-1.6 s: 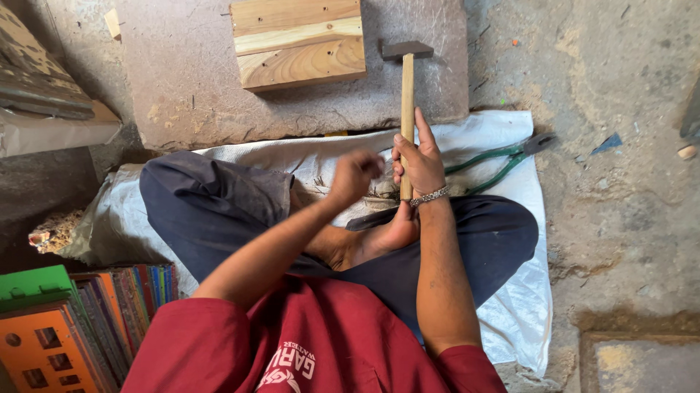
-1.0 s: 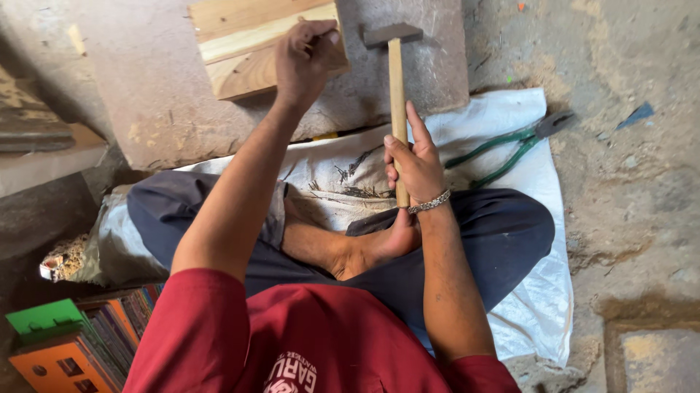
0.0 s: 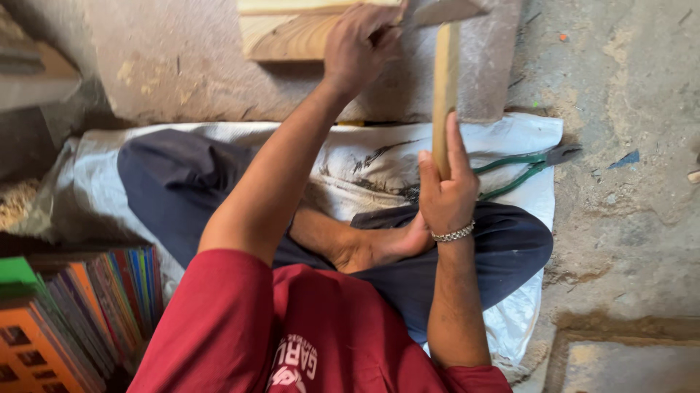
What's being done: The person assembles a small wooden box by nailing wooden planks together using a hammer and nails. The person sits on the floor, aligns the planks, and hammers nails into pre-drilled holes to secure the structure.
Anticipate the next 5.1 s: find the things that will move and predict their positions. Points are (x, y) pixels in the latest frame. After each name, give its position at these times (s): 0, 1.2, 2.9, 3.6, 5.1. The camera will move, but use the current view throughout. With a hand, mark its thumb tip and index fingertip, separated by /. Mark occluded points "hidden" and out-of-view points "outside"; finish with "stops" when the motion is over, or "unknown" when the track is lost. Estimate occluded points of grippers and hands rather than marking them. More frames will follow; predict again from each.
wooden box: (306, 24) (310, 23) hidden (334, 69) (334, 69)
wooden-handled hammer: (444, 82) (460, 106) (452, 115) stops
left hand: (395, 31)/(392, 12) (374, 29)/outside unknown
right hand: (423, 151)/(453, 112) (442, 156)/(486, 125) (431, 151)/(459, 119) (429, 157)/(459, 131) (433, 156)/(465, 135)

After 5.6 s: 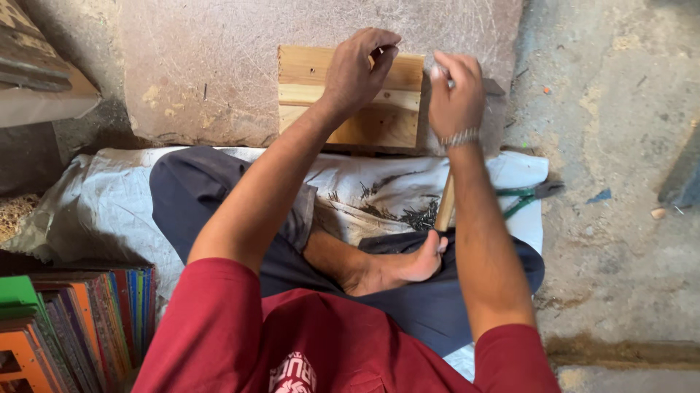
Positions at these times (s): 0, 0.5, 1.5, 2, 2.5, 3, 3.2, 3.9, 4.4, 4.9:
wooden-handled hammer: (450, 188) (450, 188) (442, 100) (459, 82) (588, 97) (625, 147) (448, 123) (458, 136) (460, 135) (464, 138)
small metal nail: (381, 50) (382, 51) (393, 54) (397, 54) hidden hidden hidden hidden hidden hidden
left hand: (393, 50)/(394, 42) (391, 48)/(396, 39) (392, 61)/(393, 22) (392, 58)/(380, 1) (378, 57)/outside (370, 53)/outside (367, 52)/(364, 5) (407, 150)/(403, 143) (413, 229)/(411, 225) (413, 234)/(416, 227)
right hand: (438, 73)/(439, 57) (425, 72)/(434, 50) (428, 172)/(452, 135) (432, 161)/(459, 129) (485, 181)/(537, 160) (524, 179)/(603, 174) (427, 175)/(450, 152) (443, 176)/(462, 156) (442, 171)/(459, 153) (446, 171)/(467, 154)

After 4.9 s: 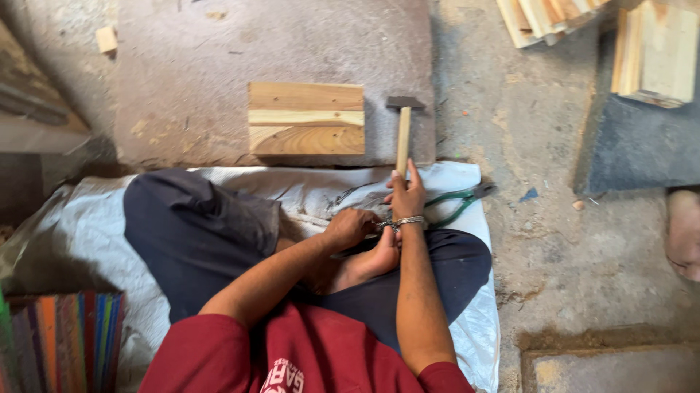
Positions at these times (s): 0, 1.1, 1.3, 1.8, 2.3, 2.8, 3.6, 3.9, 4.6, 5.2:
wooden box: (306, 119) (303, 120) (321, 120) (315, 115) (315, 115) (315, 115) (315, 115) (314, 108) (313, 110) (313, 124)
wooden-handled hammer: (404, 142) (377, 103) (377, 103) (377, 103) (384, 124) (282, 93) (276, 89) (300, 34) (278, 70) (380, 144)
left hand: (377, 227)/(379, 222) (271, 78)/(272, 75) (273, 79)/(272, 72) (272, 76)/(273, 71) (276, 78)/(277, 74) (281, 85)/(259, 57) (280, 85)/(250, 56) (274, 87)/(244, 55) (267, 89)/(249, 65) (267, 92)/(249, 71)
right hand: (395, 171)/(410, 158) (302, 86)/(300, 77) (292, 91)/(292, 83) (365, 136)/(376, 114) (395, 156)/(394, 150) (317, 148)/(320, 114) (311, 143)/(310, 108) (328, 118)/(333, 87) (317, 126)/(316, 98) (370, 188)/(394, 167)

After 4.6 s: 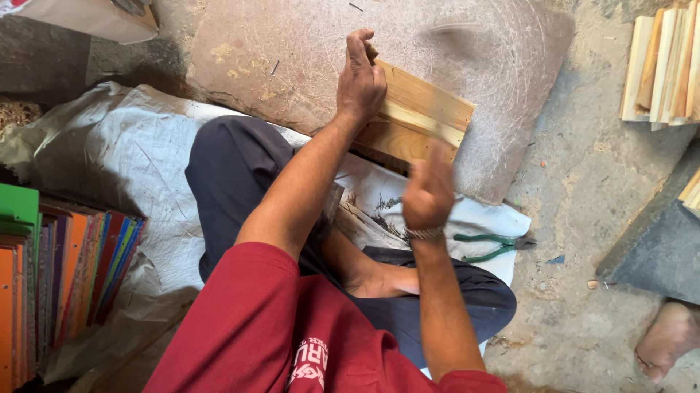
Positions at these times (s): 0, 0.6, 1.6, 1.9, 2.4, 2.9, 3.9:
wooden box: (410, 117) (404, 132) (411, 143) (418, 168) outside hidden hidden
wooden-handled hammer: (443, 104) (478, 205) (458, 199) (459, 198) (460, 199) (454, 204) (467, 176)
left hand: (372, 68)/(368, 33) (372, 74)/(366, 42) (365, 118)/(373, 119) (392, 212)/(398, 190) outside (437, 185)/(460, 169) (372, 198)/(371, 186)
right hand: (430, 162)/(451, 139) (433, 230)/(464, 218) (422, 215)/(449, 199) (423, 212)/(448, 197) (422, 216)/(448, 200) (421, 219)/(442, 204) (398, 199)/(444, 183)

